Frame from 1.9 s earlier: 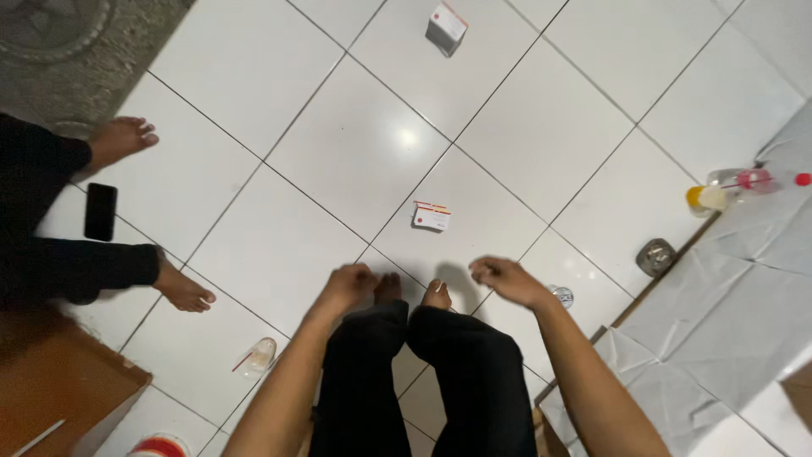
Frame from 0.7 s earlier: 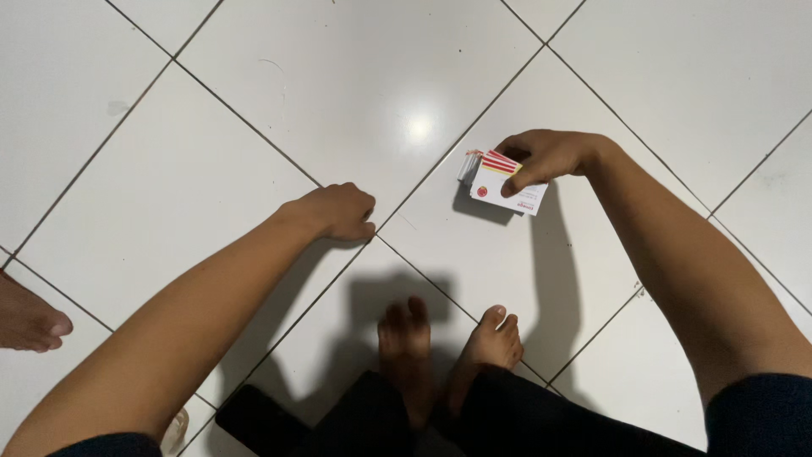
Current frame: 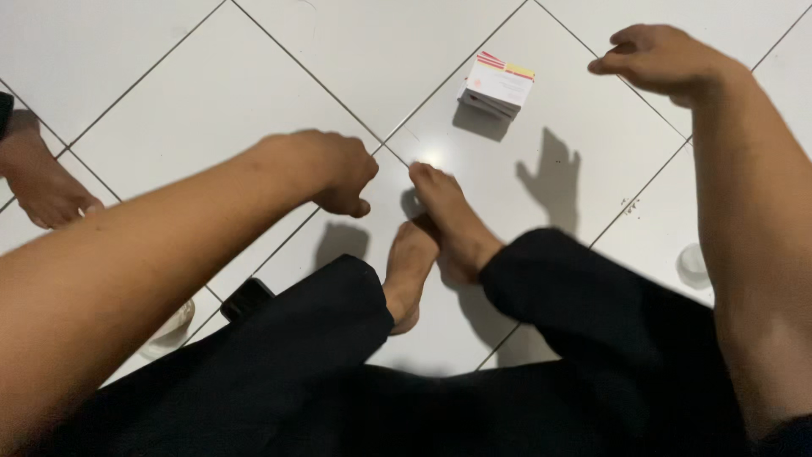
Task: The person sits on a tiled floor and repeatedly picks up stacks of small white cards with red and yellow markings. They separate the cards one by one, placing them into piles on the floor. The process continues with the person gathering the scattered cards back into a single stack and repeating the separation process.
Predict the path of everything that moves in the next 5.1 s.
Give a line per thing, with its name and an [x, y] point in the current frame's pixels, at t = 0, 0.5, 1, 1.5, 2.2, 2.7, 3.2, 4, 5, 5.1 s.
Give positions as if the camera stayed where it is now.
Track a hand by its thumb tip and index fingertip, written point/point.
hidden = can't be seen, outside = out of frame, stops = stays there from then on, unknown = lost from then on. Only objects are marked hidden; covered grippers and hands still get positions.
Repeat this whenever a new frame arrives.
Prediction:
fanned stack of white business cards: hidden hidden hidden hidden [467, 125] [440, 149] [410, 106] [356, 85] [339, 87] [338, 79]
left hand: [365, 220]/[355, 190] [419, 280]/[416, 246] [519, 263]/[507, 237] [458, 270]/[461, 234] [500, 153]/[486, 121] [465, 157]/[465, 142] [422, 116]/[428, 96] [371, 92]/[366, 74] [350, 89]/[342, 77] [352, 85]/[343, 67]
right hand: [593, 74]/[616, 50] [521, 110]/[550, 14] [498, 121]/[506, 59] [505, 118]/[512, 69] [461, 163]/[479, 110] [440, 211]/[451, 86] [409, 164]/[430, 33] [373, 77]/[389, 64] [387, 49]/[387, 60] [378, 41]/[418, 33]

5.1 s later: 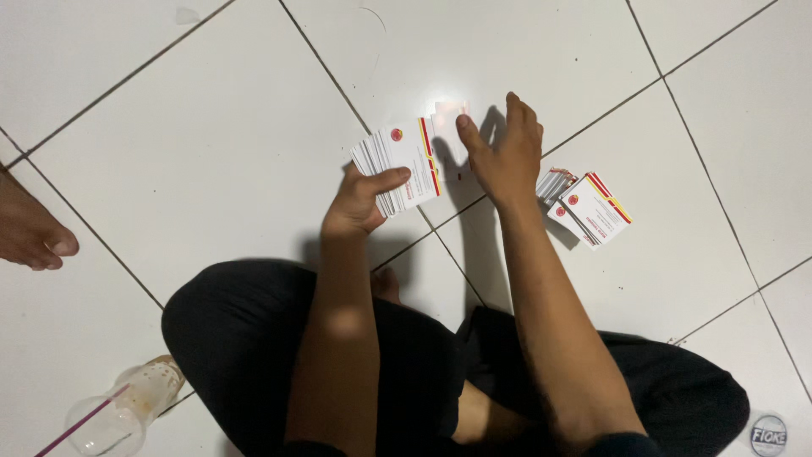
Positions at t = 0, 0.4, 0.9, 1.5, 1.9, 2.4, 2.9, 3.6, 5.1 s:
stack of white business cards: [589, 209] [589, 209] [589, 209] [589, 207] [566, 199] [583, 202] [600, 215] [553, 219] [751, 315]
fanned stack of white business cards: [400, 166] [402, 172] [402, 178] [446, 199] [449, 200] [436, 209] [451, 214] [451, 216] [482, 234]
white business card: hidden [464, 137] [455, 118] hidden hidden hidden hidden hidden hidden
white business card: hidden hidden [437, 161] [450, 147] stops
left hand: [418, 184]/[409, 145] [420, 192]/[413, 151] [426, 196]/[423, 154] [457, 225]/[459, 183] [458, 224]/[463, 184] [445, 235]/[448, 188] [461, 241]/[467, 193] [461, 242]/[469, 192] [485, 256]/[498, 212]
right hand: [462, 122]/[510, 107] [460, 138]/[464, 132] [428, 175]/[441, 163] [595, 234]/[661, 166] [576, 245]/[599, 161] [570, 248]/[611, 190] [604, 207]/[627, 181] [532, 266]/[579, 217] [751, 320]/[760, 320]

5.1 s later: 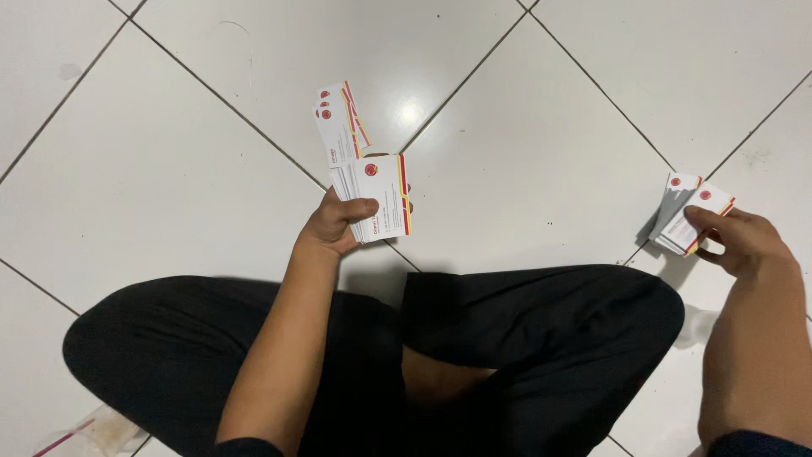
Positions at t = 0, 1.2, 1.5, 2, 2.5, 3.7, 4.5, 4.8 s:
fanned stack of white business cards: [376, 197] [364, 171] [364, 167] [370, 175] [382, 180] [358, 183] [354, 177] [364, 182]
white business card: hidden hidden hidden [413, 146] [414, 116] [413, 124] [470, 164] [499, 150]
left hand: [378, 215]/[391, 173] [374, 189]/[374, 152] [374, 175]/[373, 142] [385, 189]/[385, 153] [393, 191]/[394, 152] [368, 196]/[369, 148] [363, 189]/[363, 143] [372, 197]/[373, 153]
right hand: [688, 220]/[698, 218] [433, 123]/[432, 118] [432, 119]/[472, 100] [398, 148]/[404, 140] [395, 190]/[418, 157] [419, 154]/[454, 154] [483, 197]/[492, 188] [508, 181]/[521, 171]

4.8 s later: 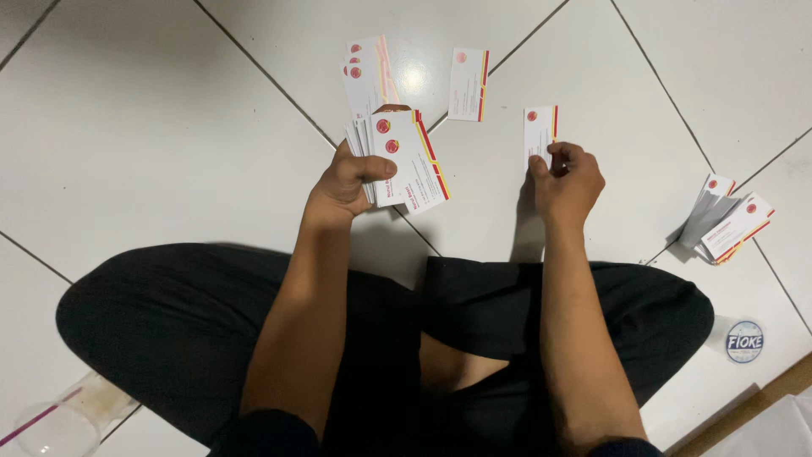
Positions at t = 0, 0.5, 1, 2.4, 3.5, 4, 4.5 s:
fanned stack of white business cards: [395, 159] [419, 177] [441, 182] [461, 204] [462, 214] [371, 185] [388, 199]
white business card: [540, 136] [546, 119] stops
white business card: hidden [444, 193] [546, 149] [546, 149] hidden hidden hidden
white business card: hidden hidden hidden [493, 195] [548, 145] stops
white business card: hidden hidden hidden hidden [509, 204] [465, 191] [436, 193]
left hand: [402, 177]/[407, 126] [436, 194]/[442, 145] [455, 208]/[457, 163] [479, 223]/[488, 180] [482, 225]/[491, 190] [389, 206]/[382, 155] [407, 223]/[405, 163]
right hand: [538, 168]/[553, 160] [449, 208]/[461, 181] [552, 171]/[591, 162] [480, 226]/[493, 203] [488, 218]/[500, 204] [468, 185]/[468, 205] [459, 181]/[479, 174]

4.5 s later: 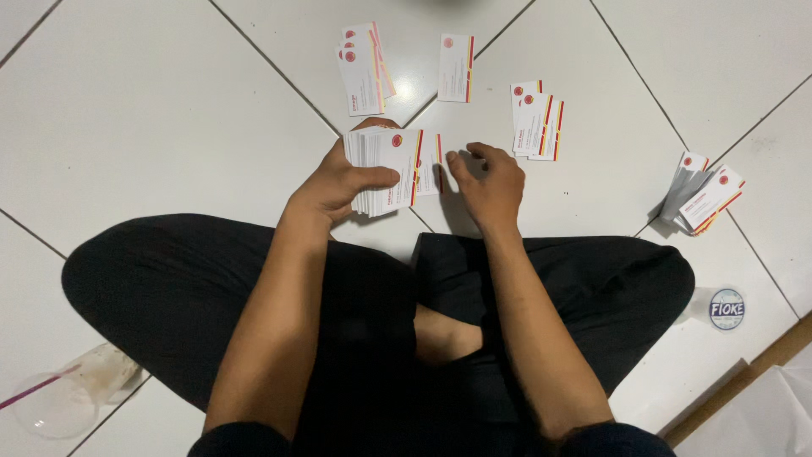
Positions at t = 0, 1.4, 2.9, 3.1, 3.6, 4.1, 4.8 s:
fanned stack of white business cards: [386, 170] [388, 185] [363, 177] [366, 196] [414, 241] [401, 130] [380, 91]
white business card: hidden hidden hidden hidden [432, 220] [463, 76] outside
left hand: [404, 192]/[401, 137] [407, 203]/[402, 153] [383, 185]/[374, 141] [390, 208]/[379, 155] [442, 239]/[437, 208] [415, 152]/[410, 110] [393, 108]/[405, 71]
right hand: [452, 157]/[471, 154] [446, 178]/[448, 172] [456, 185]/[449, 186] [485, 177]/[492, 171] [437, 249]/[449, 218] [476, 88]/[470, 95] [427, 80]/[423, 63]

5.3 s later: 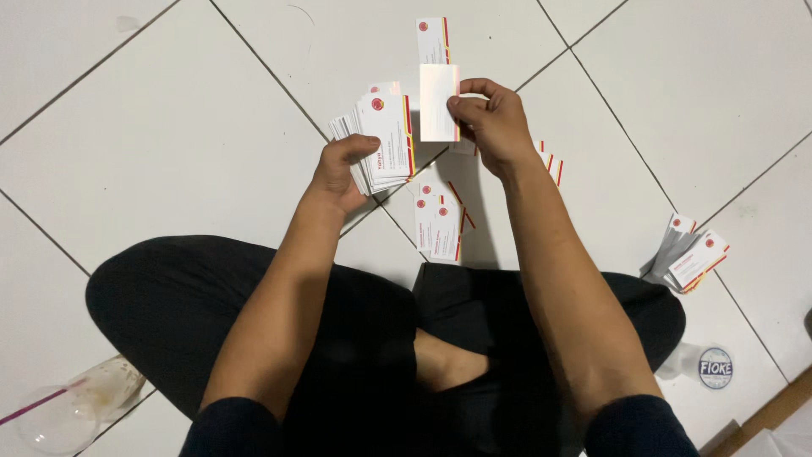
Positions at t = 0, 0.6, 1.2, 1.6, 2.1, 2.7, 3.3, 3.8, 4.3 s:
fanned stack of white business cards: [377, 142] [387, 107] [385, 111] [380, 112] [386, 121] [416, 139] [430, 138] stops
white business card: [439, 103] [426, 40] hidden hidden hidden hidden hidden hidden hidden
white business card: hidden [409, 107] [421, 32] hidden hidden hidden hidden hidden hidden
white business card: hidden hidden hidden hidden [410, 112] [527, 86] [528, 75] [528, 75] hidden
white business card: hidden hidden hidden hidden hidden hidden [497, 104] [502, 92] [526, 43]
left hand: [377, 155]/[379, 154] [411, 113]/[404, 84] [392, 117]/[394, 97] [391, 116]/[394, 103] [409, 115]/[415, 94] [429, 144]/[430, 118] [443, 138]/[449, 117] [425, 155]/[434, 133] [437, 146]/[444, 124]
right hand: [451, 111]/[456, 103] [405, 109]/[425, 87] [420, 55]/[432, 42] [425, 44]/[430, 58] [417, 129]/[429, 109] [549, 90]/[551, 98] [484, 137]/[486, 128] [504, 121]/[493, 123] [533, 95]/[557, 80]

